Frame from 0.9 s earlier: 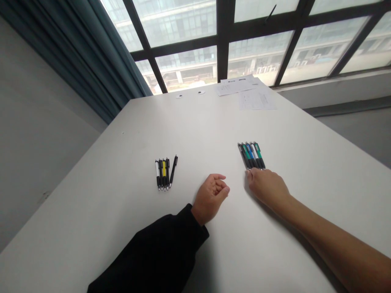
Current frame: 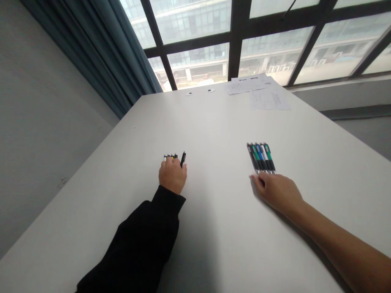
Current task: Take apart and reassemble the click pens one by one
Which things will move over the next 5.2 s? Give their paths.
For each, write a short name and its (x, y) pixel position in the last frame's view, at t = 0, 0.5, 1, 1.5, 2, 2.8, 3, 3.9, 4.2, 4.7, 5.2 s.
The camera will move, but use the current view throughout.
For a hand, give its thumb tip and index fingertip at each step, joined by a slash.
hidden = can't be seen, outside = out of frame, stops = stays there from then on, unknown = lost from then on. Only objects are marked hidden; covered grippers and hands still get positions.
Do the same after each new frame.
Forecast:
black click pen barrel: (183, 160) (233, 184) (235, 171) (234, 172) (234, 174) (234, 177) (234, 177) (229, 192) (229, 198) (217, 195) (214, 189)
left hand: (183, 164)/(179, 164) (231, 188)/(230, 187) (217, 171)/(215, 171) (214, 168)/(212, 174) (213, 167)/(211, 181) (212, 168)/(208, 190) (212, 167)/(209, 189) (232, 183)/(231, 177) (235, 189)/(238, 190) (238, 196)/(231, 210) (233, 185)/(235, 206)
right hand: (253, 177)/(261, 186) (251, 185)/(247, 183) (258, 173)/(257, 172) (258, 173)/(257, 176) (258, 173)/(259, 186) (258, 173)/(263, 191) (258, 174)/(263, 192) (241, 203)/(244, 221) (248, 186)/(246, 188) (242, 196)/(252, 216) (241, 192)/(241, 202)

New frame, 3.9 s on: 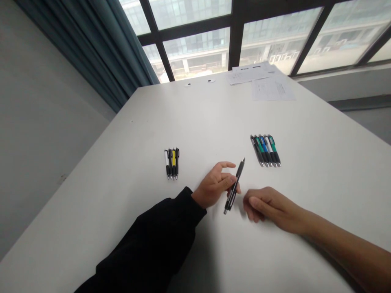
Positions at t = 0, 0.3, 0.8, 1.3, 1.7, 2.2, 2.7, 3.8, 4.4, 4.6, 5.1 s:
black click pen barrel: (235, 186) (234, 192) (221, 188) (219, 183) (219, 183) (218, 181) (220, 180) (219, 178) (215, 176) (212, 175) (212, 174)
silver pen tip cone: hidden hidden hidden (243, 185) (244, 185) (245, 183) (246, 183) (247, 182) (246, 183) (250, 181) (245, 178)
left hand: (238, 177)/(236, 171) (242, 183)/(243, 184) (244, 190)/(236, 204) (239, 178)/(240, 199) (241, 179)/(242, 198) (240, 176)/(245, 196) (241, 176)/(247, 185) (239, 176)/(241, 180) (237, 178)/(236, 179) (233, 175)/(233, 177) (234, 174)/(233, 176)
right hand: (247, 197)/(250, 214) (255, 179)/(251, 181) (248, 189)/(258, 210) (247, 185)/(246, 195) (248, 185)/(246, 191) (250, 187)/(246, 189) (253, 188)/(247, 186) (253, 187)/(249, 186) (249, 187)/(247, 185) (251, 184)/(250, 183) (248, 182)/(242, 179)

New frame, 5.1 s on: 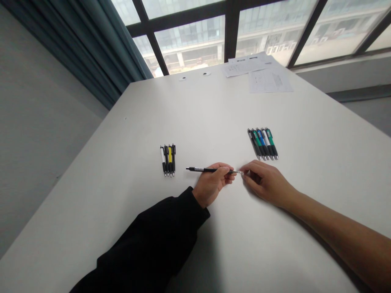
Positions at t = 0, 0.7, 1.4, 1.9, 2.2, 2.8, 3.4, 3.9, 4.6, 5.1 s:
black click pen barrel: (209, 170) (211, 172) (203, 167) (202, 167) (202, 167) (209, 172) (202, 167) stops
small pen spring: (236, 172) (241, 176) (244, 178) stops
thin ink refill: hidden hidden (232, 168) (232, 168) (232, 168) (239, 176) (246, 185) (243, 181) (243, 178) (244, 177)
left hand: (231, 169)/(231, 171) (235, 173)/(235, 174) (223, 164)/(223, 166) (223, 164)/(224, 166) (223, 164)/(224, 166) (233, 173)/(234, 175) (224, 164)/(225, 168) (223, 163)/(223, 167) unknown
right hand: (245, 176)/(240, 174) (252, 182)/(252, 185) (251, 179)/(250, 181) (250, 178)/(249, 179) (250, 177)/(250, 179) (251, 182)/(248, 177) (262, 187)/(263, 190) (259, 183)/(259, 186) (258, 180)/(257, 183) (258, 179)/(258, 181)

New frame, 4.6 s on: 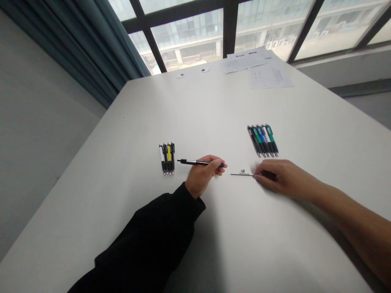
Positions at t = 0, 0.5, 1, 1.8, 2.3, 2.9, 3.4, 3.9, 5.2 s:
black click pen barrel: (201, 163) (201, 163) (213, 170) (246, 171) (247, 179) (240, 178) stops
right hand: (258, 177)/(257, 179) (258, 176)/(258, 178) (254, 181)/(256, 178) (277, 171)/(275, 165) (270, 179)/(266, 178) (263, 183)/(262, 184) (262, 178)/(263, 181) (268, 175)/(273, 181) (263, 177)/(265, 183)

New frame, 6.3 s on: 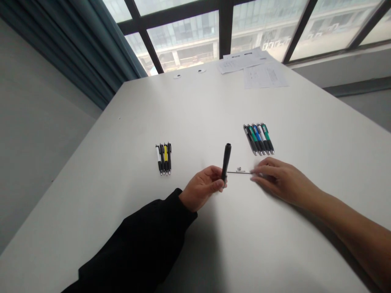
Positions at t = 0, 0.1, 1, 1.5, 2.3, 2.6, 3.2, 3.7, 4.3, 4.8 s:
black click pen barrel: (226, 163) (227, 164) (245, 187) (252, 197) (254, 197) (252, 191) (252, 188) (251, 186) (249, 184) (250, 181)
small pen spring: (241, 171) (241, 171) (241, 171) (241, 171) (241, 171) (241, 171) (241, 171) (241, 171) (241, 172) (268, 168)
thin ink refill: (241, 173) (241, 176) (280, 170) (289, 172) (293, 177) (280, 176) (270, 176) (270, 175) stops
left hand: (225, 182)/(223, 177) (228, 185)/(224, 179) (239, 211)/(242, 204) (238, 216)/(245, 210) (238, 214)/(243, 208) (239, 209)/(243, 204) (241, 208)/(243, 202) (239, 202)/(242, 200) (240, 200)/(243, 197) (237, 198)/(240, 195)
right hand: (256, 179)/(251, 176) (256, 180)/(253, 181) (290, 162)/(292, 160) (300, 154)/(301, 166) (303, 158)/(316, 169) (275, 183)/(274, 175) (271, 180)/(272, 181) (270, 179)/(273, 182) (248, 178)/(245, 173) (268, 171)/(268, 169)

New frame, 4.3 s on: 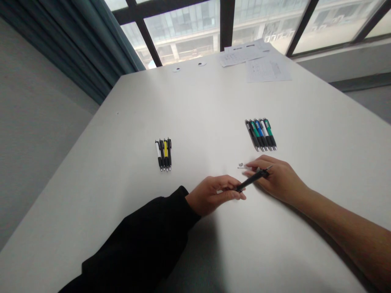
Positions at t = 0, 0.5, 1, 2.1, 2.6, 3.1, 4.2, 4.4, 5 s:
silver pen tip cone: (241, 164) (241, 164) (241, 164) (241, 164) (239, 166) (279, 162) (278, 164) (276, 166) (269, 171)
small pen spring: (243, 168) (270, 164) (285, 164) (274, 171) (274, 169) (272, 166) (272, 167) hidden hidden
left hand: (242, 196)/(244, 193) (238, 194)/(241, 191) (238, 195)/(240, 193) (239, 196)/(241, 196) (239, 195)/(239, 199) (237, 194)/(240, 194) stops
right hand: (250, 174)/(246, 169) (271, 166)/(270, 165) (292, 164)/(292, 163) (270, 177)/(269, 169) (242, 174)/(234, 173) (282, 164)/(281, 149) (279, 167)/(278, 153) (278, 169)/(277, 155) (267, 174)/(269, 171)

